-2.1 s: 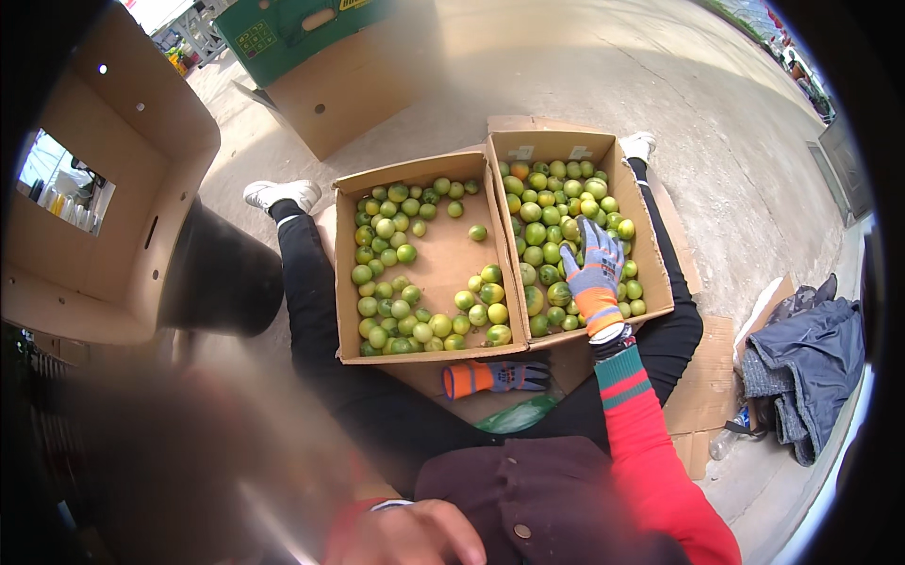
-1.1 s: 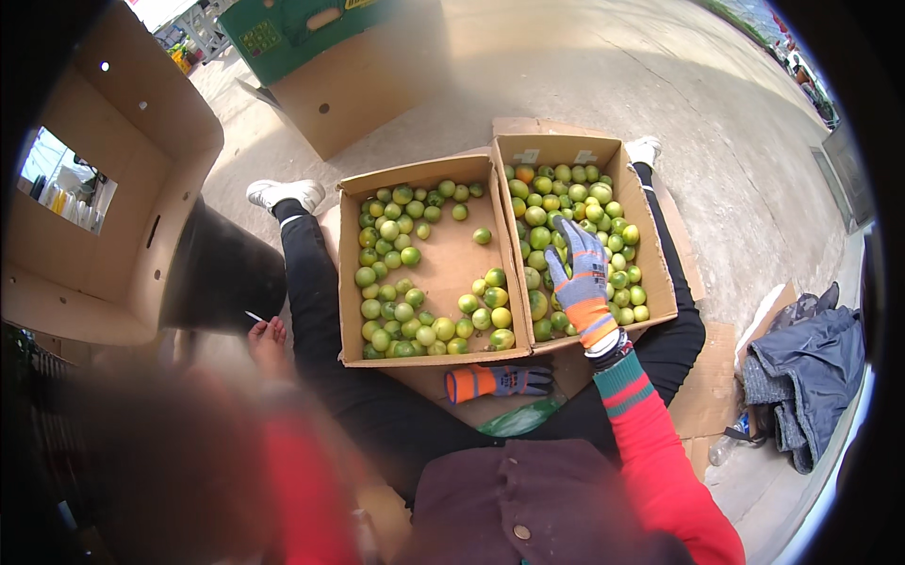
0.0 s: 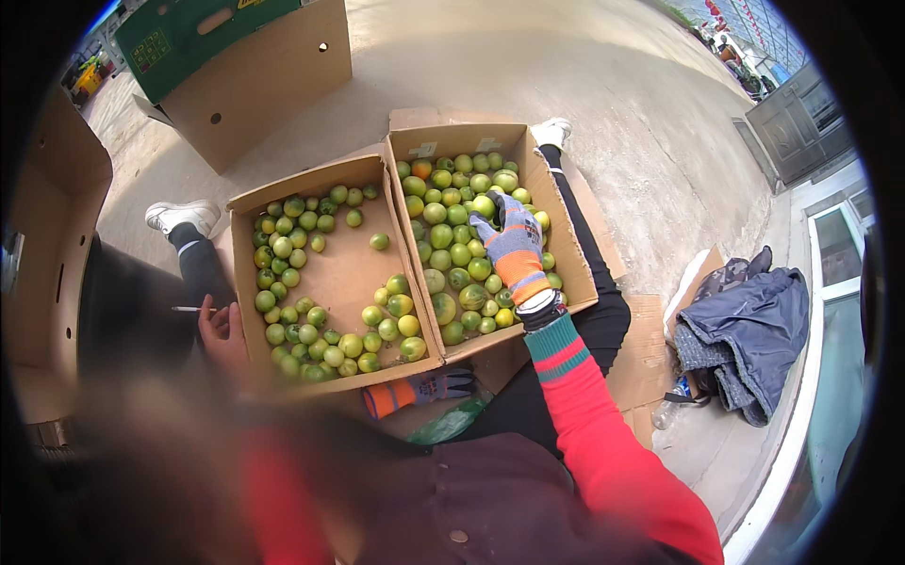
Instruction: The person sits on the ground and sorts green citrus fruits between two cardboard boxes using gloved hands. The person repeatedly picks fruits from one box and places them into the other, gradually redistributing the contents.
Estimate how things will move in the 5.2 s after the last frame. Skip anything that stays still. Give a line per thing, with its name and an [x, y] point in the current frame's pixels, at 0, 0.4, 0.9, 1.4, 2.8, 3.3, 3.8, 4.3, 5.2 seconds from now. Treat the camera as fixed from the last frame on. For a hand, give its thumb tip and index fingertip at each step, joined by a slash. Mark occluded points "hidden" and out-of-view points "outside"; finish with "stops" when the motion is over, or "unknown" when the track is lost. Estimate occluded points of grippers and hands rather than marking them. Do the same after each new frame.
right hand: [469, 220]/[491, 194] [394, 235]/[392, 204] [297, 264]/[285, 256] [377, 262]/[369, 228] [323, 287]/[315, 251] [381, 263]/[381, 249] [403, 220]/[400, 190] [331, 279]/[319, 262] [319, 308]/[309, 280]

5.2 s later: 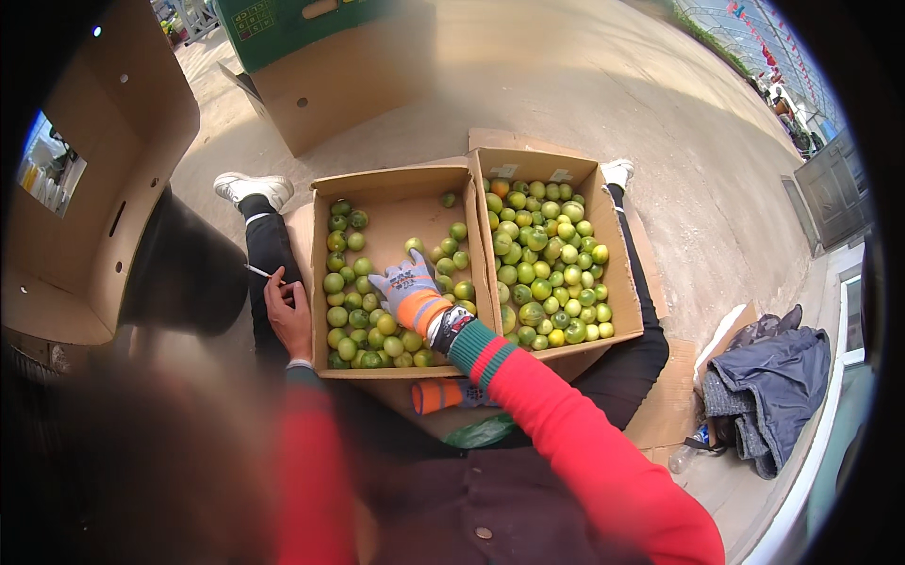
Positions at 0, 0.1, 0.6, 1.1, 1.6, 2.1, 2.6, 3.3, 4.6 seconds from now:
right hand: [382, 301]/[376, 273] [381, 306]/[379, 280] [531, 256]/[545, 229] [416, 284]/[415, 270] [508, 254]/[517, 224] [406, 255]/[398, 228] [451, 267]/[450, 230] [341, 252]/[336, 231] [506, 259]/[505, 246]

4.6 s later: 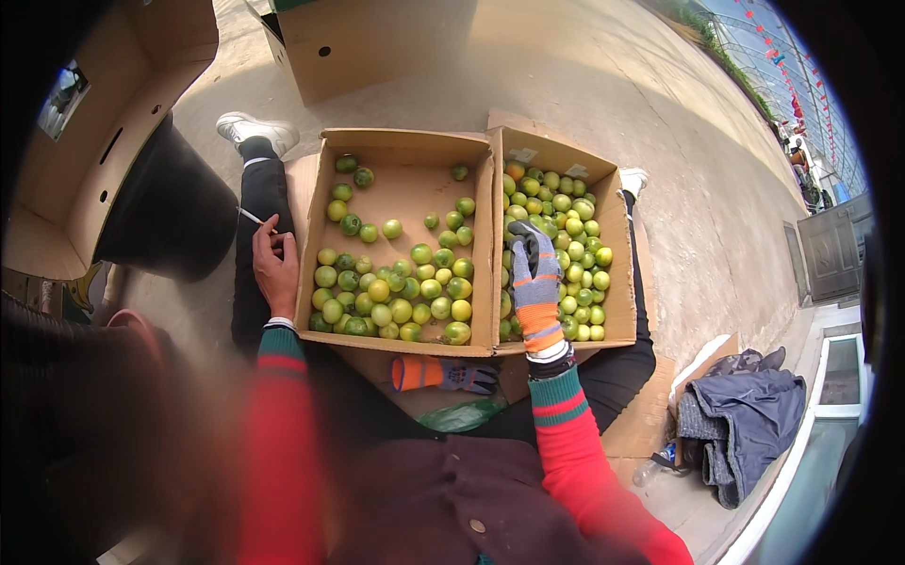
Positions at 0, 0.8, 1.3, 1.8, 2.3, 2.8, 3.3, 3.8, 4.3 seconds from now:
green citrus fruit: [351, 225] [351, 225] [351, 225] [374, 219] hidden hidden hidden hidden hidden
yellow-green citrus fruit: [337, 210] [337, 210] [337, 210] [337, 210] [337, 210] [337, 210] [453, 234] [565, 265] hidden
right hand: [516, 243]/[516, 229] [467, 238]/[473, 206] [355, 226]/[361, 197] [364, 238]/[380, 200] [559, 262]/[578, 242] [368, 245]/[367, 217] [338, 236]/[343, 206] [562, 271]/[575, 256] [405, 299]/[399, 267]

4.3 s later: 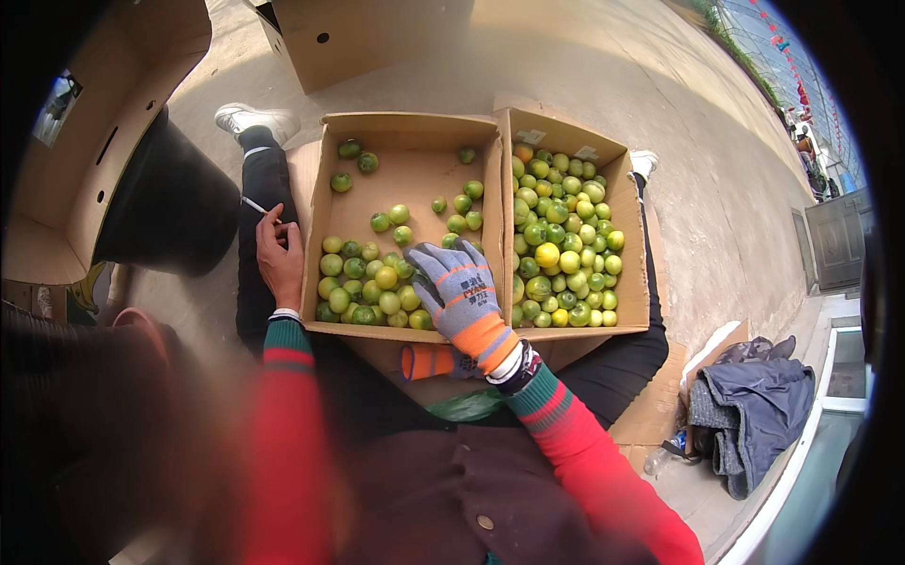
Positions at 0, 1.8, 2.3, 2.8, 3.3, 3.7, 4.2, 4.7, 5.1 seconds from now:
white cigarette: [254, 206] [255, 205] [253, 203] [201, 279] [208, 296] [230, 261] [238, 258] stops
pale yellow-green citrus fruit: [410, 298] [430, 274] hidden hidden hidden hidden hidden hidden hidden
pale green citrus fruit: hidden hidden [435, 298] [435, 298] [435, 298] [435, 298] [435, 298] [435, 298] [465, 274]
left hand: [291, 226]/[281, 207] [289, 224]/[281, 205] [287, 223]/[278, 205] [217, 290]/[216, 284] [220, 306]/[205, 303] [257, 275]/[257, 262] stops
right hand: [418, 285]/[412, 252] [434, 299]/[446, 251] [535, 289]/[549, 261] [533, 287]/[552, 260] [479, 288]/[482, 253] [378, 288]/[378, 281] [601, 260]/[623, 240] [592, 262]/[610, 235] [415, 298]/[408, 286]

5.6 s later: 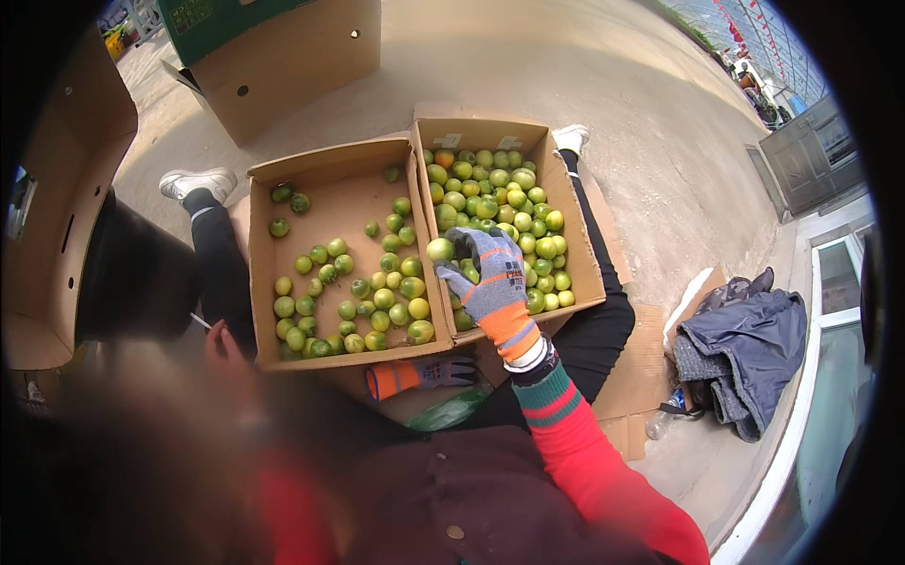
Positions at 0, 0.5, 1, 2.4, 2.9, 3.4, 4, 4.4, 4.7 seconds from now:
white cigarette: [201, 321] [199, 324] [211, 312] [201, 320] [210, 316] [211, 315] [210, 318] [211, 317] [215, 309]
right hand: [441, 269]/[456, 239] [544, 234]/[555, 215] [407, 290]/[412, 285] [432, 247]/[446, 204] [536, 213]/[546, 196] [340, 340]/[333, 318] [332, 322]/[330, 303] [341, 351]/[318, 332] [324, 338]/[322, 334]

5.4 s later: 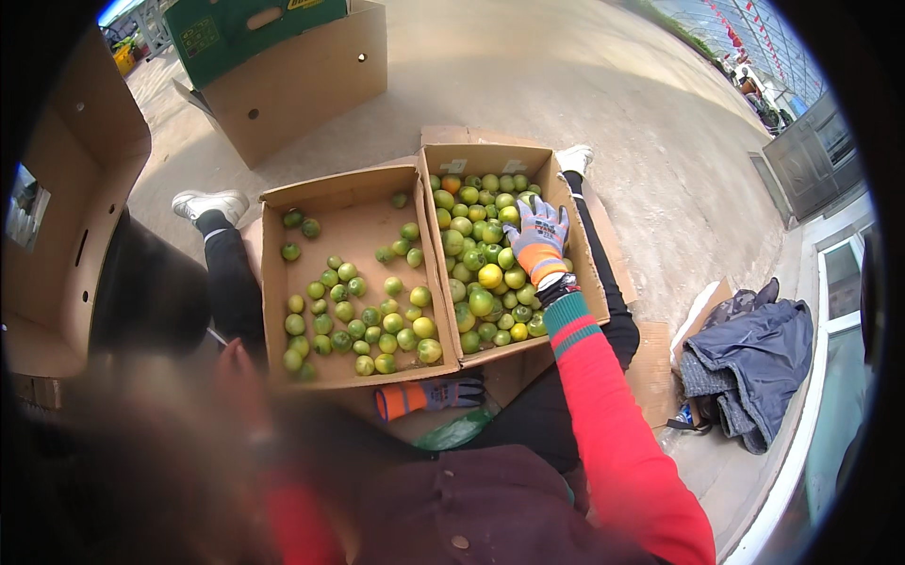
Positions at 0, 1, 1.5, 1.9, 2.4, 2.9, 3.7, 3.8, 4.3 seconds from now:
right hand: [507, 226]/[522, 201] [312, 381]/[298, 374] [326, 369]/[321, 355] [475, 232]/[475, 217] [410, 257]/[401, 239] [338, 364]/[322, 345] [471, 209]/[473, 182] [408, 236]/[401, 207] [316, 324]/[316, 313]

